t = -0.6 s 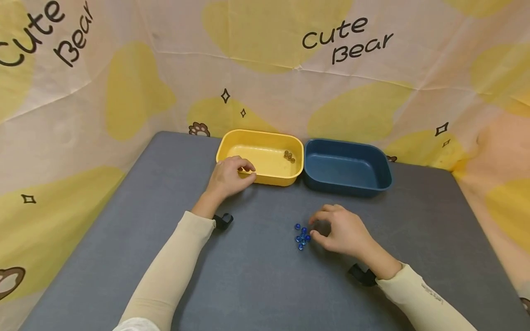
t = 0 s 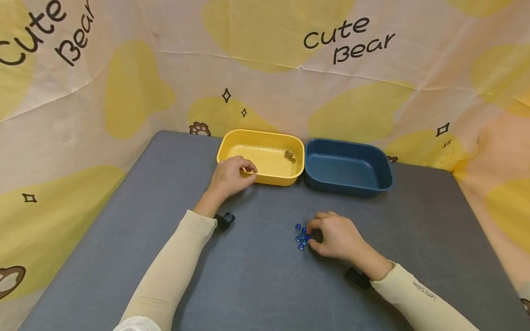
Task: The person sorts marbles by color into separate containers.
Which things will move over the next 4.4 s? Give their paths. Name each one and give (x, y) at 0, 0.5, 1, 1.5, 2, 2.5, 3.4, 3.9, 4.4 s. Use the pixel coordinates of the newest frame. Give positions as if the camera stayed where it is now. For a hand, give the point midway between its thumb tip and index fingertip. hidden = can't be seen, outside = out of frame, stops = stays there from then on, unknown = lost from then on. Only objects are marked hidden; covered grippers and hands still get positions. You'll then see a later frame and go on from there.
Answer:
dark blue glass marble: (309, 238) (308, 238) (312, 232) (322, 206) (334, 185) (338, 172) (333, 171) stops
right hand: (308, 240) (307, 240) (311, 234) (320, 210) (331, 188) (334, 174) (329, 172) (329, 173) (327, 163)

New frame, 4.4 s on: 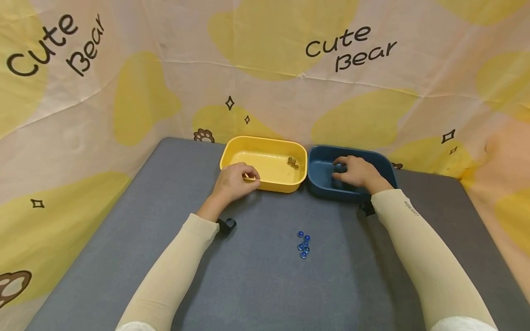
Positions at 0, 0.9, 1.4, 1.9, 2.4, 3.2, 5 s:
dark blue glass marble: (307, 237) (307, 237) (307, 237) (307, 237) (307, 237) (308, 237) (325, 205)
right hand: (330, 169) (337, 177) (327, 199) (312, 227) (308, 237) (307, 239) (324, 207)

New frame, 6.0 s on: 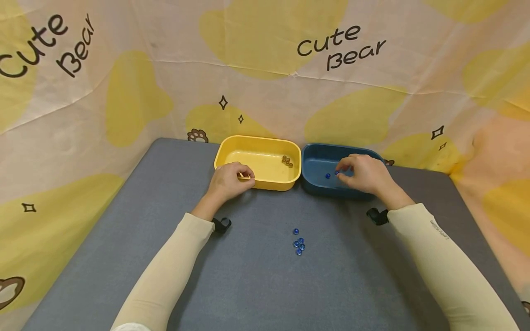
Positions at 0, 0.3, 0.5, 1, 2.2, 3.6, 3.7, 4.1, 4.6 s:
right hand: (335, 175) (336, 174) (337, 174) (336, 174) (332, 177) (332, 172) (333, 173) (334, 181) (327, 194)

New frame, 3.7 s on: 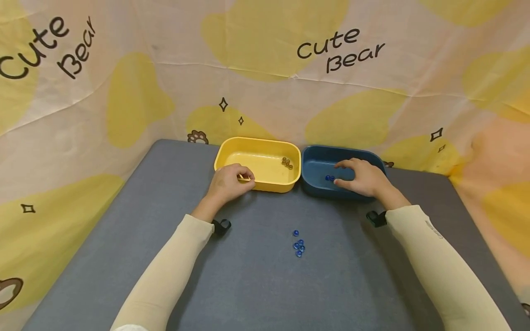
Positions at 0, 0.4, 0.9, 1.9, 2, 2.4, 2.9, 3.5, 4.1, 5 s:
blue glass marble: (296, 233) (296, 233) (296, 233) (296, 233) (296, 233) (296, 233) (296, 232) (296, 231) (299, 222) (320, 191)
right hand: (332, 175) (334, 183) (327, 196) (299, 224) (297, 226) (295, 231) (293, 232) (293, 231) (297, 222) (318, 192)

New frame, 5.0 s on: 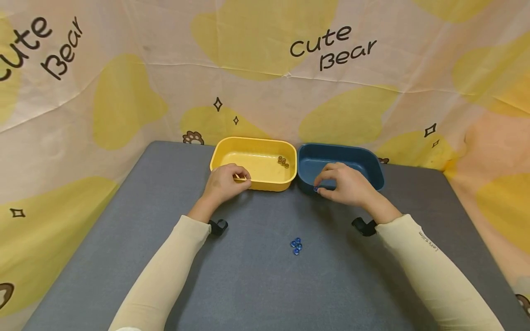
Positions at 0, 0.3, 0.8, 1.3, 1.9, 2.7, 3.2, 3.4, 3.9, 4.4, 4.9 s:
blue glass marble: (316, 189) (328, 177) (335, 170) stops
right hand: (314, 190) (325, 179) (333, 173) (334, 174) (334, 175) (332, 167) (329, 169) (324, 175) (314, 196) (300, 223) (295, 238)

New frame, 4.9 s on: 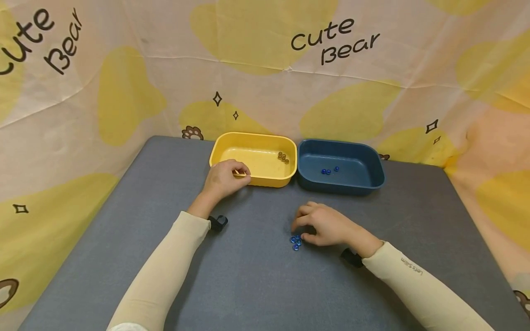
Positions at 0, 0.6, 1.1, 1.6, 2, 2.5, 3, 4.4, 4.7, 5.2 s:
blue glass marble: (297, 236) (297, 236) (297, 236) (299, 230) (304, 216) (313, 199) (329, 177) (342, 171) stops
right hand: (295, 235) (294, 237) (293, 236) (296, 230) (302, 217) (309, 200) (326, 180) (340, 172) stops

